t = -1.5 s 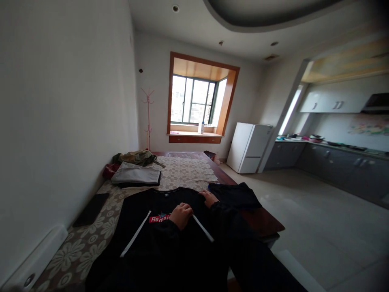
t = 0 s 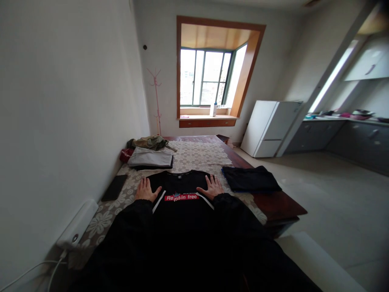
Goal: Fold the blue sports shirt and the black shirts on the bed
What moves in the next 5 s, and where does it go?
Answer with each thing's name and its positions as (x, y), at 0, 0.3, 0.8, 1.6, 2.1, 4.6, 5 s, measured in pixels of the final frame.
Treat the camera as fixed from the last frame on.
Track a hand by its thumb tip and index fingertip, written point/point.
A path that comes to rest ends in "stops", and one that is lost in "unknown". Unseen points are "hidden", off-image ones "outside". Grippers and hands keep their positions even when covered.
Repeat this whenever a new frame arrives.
black shirt with red print and white trim: (182, 221) (182, 221) (182, 221) (182, 221) (182, 221) (182, 230) (181, 207)
left hand: (159, 186)/(146, 179) (161, 186)/(146, 180) (162, 187)/(147, 179) (163, 189)/(162, 186) (156, 203)/(155, 191) unknown
right hand: (197, 188)/(206, 176) (197, 187)/(205, 176) (197, 188)/(202, 177) (194, 191)/(192, 183) (206, 200)/(204, 191) (270, 201)/(264, 198) (217, 169)/(218, 172)

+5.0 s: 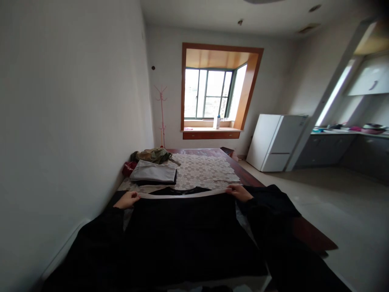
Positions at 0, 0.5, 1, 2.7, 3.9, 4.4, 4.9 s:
black shirt with red print and white trim: (185, 234) (184, 223) (185, 227) (186, 238) stops
left hand: (143, 192)/(138, 196) (144, 188)/(143, 189) (143, 191)/(140, 187) unknown
right hand: (225, 189)/(226, 192) (222, 187)/(222, 188) (224, 187)/(224, 185) (272, 275)/outside (206, 226)/(204, 212) (202, 205)/(203, 195) (228, 233)/(225, 217)

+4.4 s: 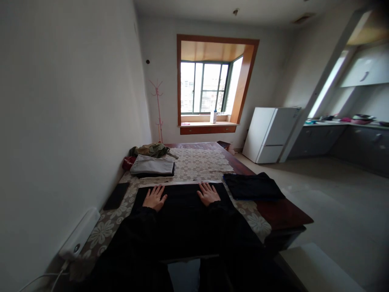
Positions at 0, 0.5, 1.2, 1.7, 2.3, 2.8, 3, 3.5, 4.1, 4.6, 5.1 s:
black shirt with red print and white trim: (182, 219) (182, 219) (184, 223) (183, 206) (181, 196) (180, 195) (182, 199) stops
left hand: (165, 197)/(164, 188) (143, 227)/(145, 211) (115, 266)/(124, 256) (123, 206)/(125, 206) (143, 186)/(140, 186) (143, 187)/(142, 185) (162, 190)/(163, 184) (176, 199)/(173, 188) (158, 214)/(160, 210) (141, 212)/(149, 212) (156, 201)/(156, 195)
right hand: (199, 194)/(200, 185) (221, 216)/(219, 202) (255, 249)/(246, 240) (245, 201)/(242, 200) (220, 183)/(221, 184) (218, 183)/(220, 182) (203, 190)/(202, 184) (193, 204)/(193, 191) (220, 208)/(211, 203) (234, 208)/(221, 204) (211, 200)/(207, 191)

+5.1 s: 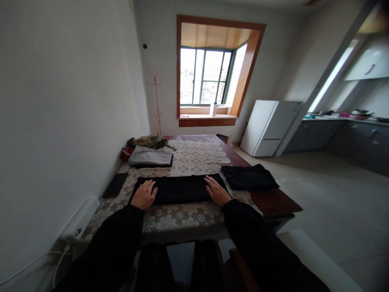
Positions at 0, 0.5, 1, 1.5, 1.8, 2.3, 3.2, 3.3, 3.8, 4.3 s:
left hand: (155, 190)/(155, 184) (156, 188)/(149, 180) (178, 185)/(178, 178) (174, 185)/(171, 177) (156, 184)/(153, 178) (175, 184)/(174, 176) (178, 183)/(176, 176) stops
right hand: (208, 189)/(204, 181) (203, 186)/(211, 178) (183, 186)/(184, 178) (190, 183)/(194, 176) (209, 181)/(212, 175) (184, 181)/(186, 174) (182, 184)/(181, 174) (180, 185)/(178, 175) stops

